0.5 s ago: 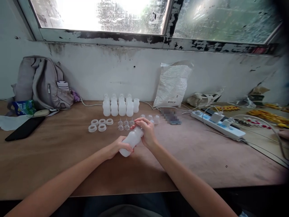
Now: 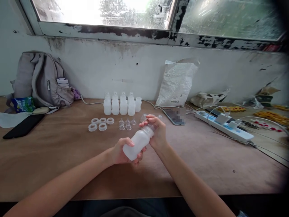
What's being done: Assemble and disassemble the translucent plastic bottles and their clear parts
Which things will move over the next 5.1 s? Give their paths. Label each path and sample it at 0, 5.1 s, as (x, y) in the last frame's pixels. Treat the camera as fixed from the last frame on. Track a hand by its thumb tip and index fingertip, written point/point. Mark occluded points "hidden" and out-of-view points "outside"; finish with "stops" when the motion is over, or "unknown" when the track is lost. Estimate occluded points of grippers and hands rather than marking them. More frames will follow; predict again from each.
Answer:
translucent screw ring: (149, 130) (124, 128)
clear bottle nipple: (152, 126) (127, 125)
right hand: (150, 119)/(149, 116) (125, 123)/(123, 128)

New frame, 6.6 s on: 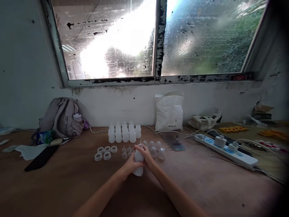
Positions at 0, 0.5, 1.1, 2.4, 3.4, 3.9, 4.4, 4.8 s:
translucent plastic bottle: (138, 165) (137, 173) (137, 176) (132, 172) (133, 175) (133, 172) (135, 174) (136, 174)
translucent screw ring: (139, 152) (138, 157) (139, 158) (136, 159) (137, 160) (137, 157) stops
clear bottle nipple: (140, 146) (139, 151) (140, 152) (138, 153) (139, 154) hidden hidden hidden
left hand: (145, 165)/(142, 152) (144, 171)/(143, 167) (141, 178)/(143, 172) (136, 167)/(140, 171) (141, 175)/(142, 171) (141, 174)/(142, 170) (142, 173)/(142, 171) (143, 174)/(142, 174)
right hand: (136, 146)/(137, 149) (134, 155)/(134, 155) (134, 159)/(134, 156) (133, 153)/(132, 154) (131, 155)/(132, 154) (133, 152)/(132, 153) stops

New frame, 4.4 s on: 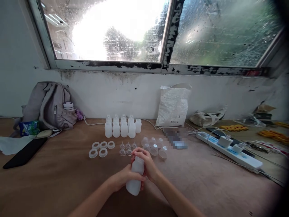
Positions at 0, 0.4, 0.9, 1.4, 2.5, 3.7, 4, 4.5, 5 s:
translucent plastic bottle: (135, 178) (136, 177) (136, 177) (136, 180) (135, 177) (120, 177) (121, 172) (122, 171) (123, 170)
translucent screw ring: (140, 160) (140, 160) (140, 159) (139, 162) (139, 160) (134, 169) (133, 163) (134, 161) (133, 158)
clear bottle nipple: hidden hidden hidden hidden (142, 153) (138, 166) (137, 159) (137, 156) (137, 154)
left hand: (144, 178)/(144, 175) (144, 179)/(144, 177) (144, 181)/(144, 180) (145, 180)/(145, 179) (146, 178)/(144, 175) (126, 178)/(130, 180) (125, 172)/(130, 175) (127, 172)/(131, 174) (128, 170)/(132, 172)
right hand: (134, 151)/(133, 153) (134, 152)/(133, 154) (135, 154)/(135, 155) (135, 154)/(135, 155) (135, 155)/(139, 157) (135, 162)/(134, 164) (136, 159)/(133, 154) (135, 151)/(136, 155) (136, 152)/(135, 150)

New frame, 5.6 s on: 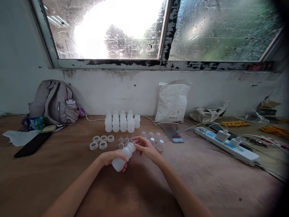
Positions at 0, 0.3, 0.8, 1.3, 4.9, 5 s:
translucent plastic bottle: (122, 159) (122, 160) (124, 152) (123, 149) (101, 126) (101, 126)
translucent screw ring: (131, 148) (131, 149) (137, 144) (132, 149) (123, 151) (122, 151)
clear bottle nipple: (135, 144) (135, 145) (140, 141) (134, 150) (126, 152) (126, 151)
left hand: (127, 161)/(131, 160) (129, 163)/(132, 161) (131, 153)/(131, 150) (130, 149)/(127, 143) unknown
right hand: (134, 145)/(132, 141) (133, 144)/(132, 143) (138, 141)/(137, 138) (131, 153)/(128, 146) (126, 152)/(126, 153) (126, 152)/(126, 152)

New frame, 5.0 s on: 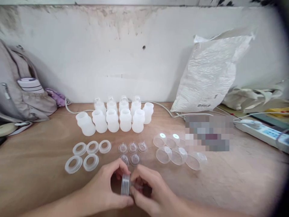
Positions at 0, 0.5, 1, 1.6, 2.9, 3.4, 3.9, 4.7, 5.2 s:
translucent screw ring: (126, 184) (128, 183) (124, 198) (125, 194) (118, 196) (112, 182) (105, 168) (101, 167) (98, 170)
clear bottle nipple: (134, 186) (135, 179) (133, 192) (135, 184) (145, 165) (145, 160) (147, 162) stops
left hand: (131, 199)/(128, 178) (138, 197)/(133, 173) (136, 209)/(134, 176) (134, 200)/(133, 178) (127, 201)/(126, 176) (119, 187)/(118, 166) (110, 172)/(106, 158) (119, 187)/(127, 172) (93, 104)/(91, 97)
right hand: (134, 190)/(135, 190) (138, 186)/(137, 179) (136, 194)/(131, 188) (136, 188)/(130, 182) (149, 172)/(146, 162) (149, 165)/(146, 154) (151, 169)/(147, 157) (152, 173)/(148, 158) (149, 176)/(143, 164)

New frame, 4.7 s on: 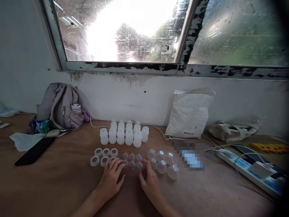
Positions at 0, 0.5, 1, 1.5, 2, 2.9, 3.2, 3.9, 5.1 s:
translucent plastic bottle with nipple: (114, 127) (114, 126) (113, 121) (136, 170) (135, 180) (134, 190) (133, 185) (133, 165) (132, 178)
clear dome bottle cap: (114, 122) (113, 120) (112, 114) (137, 148) (132, 154) (130, 156) (129, 154) (124, 152) (123, 151)
left hand: (122, 175)/(127, 167) (113, 125)/(112, 120) (115, 117)/(112, 113) (138, 149)/(138, 146) (140, 156)/(141, 152) (135, 158)/(134, 154) (136, 152)/(134, 151) (134, 146)/(130, 147) (126, 147)/(124, 146)
right hand: (142, 171)/(140, 162) (140, 173)/(137, 165) (139, 174)/(136, 166) (134, 174)/(132, 158) (130, 180)/(128, 175) (134, 191)/(124, 192) (128, 186)/(124, 182) (134, 174)/(133, 163) (128, 190)/(129, 184)

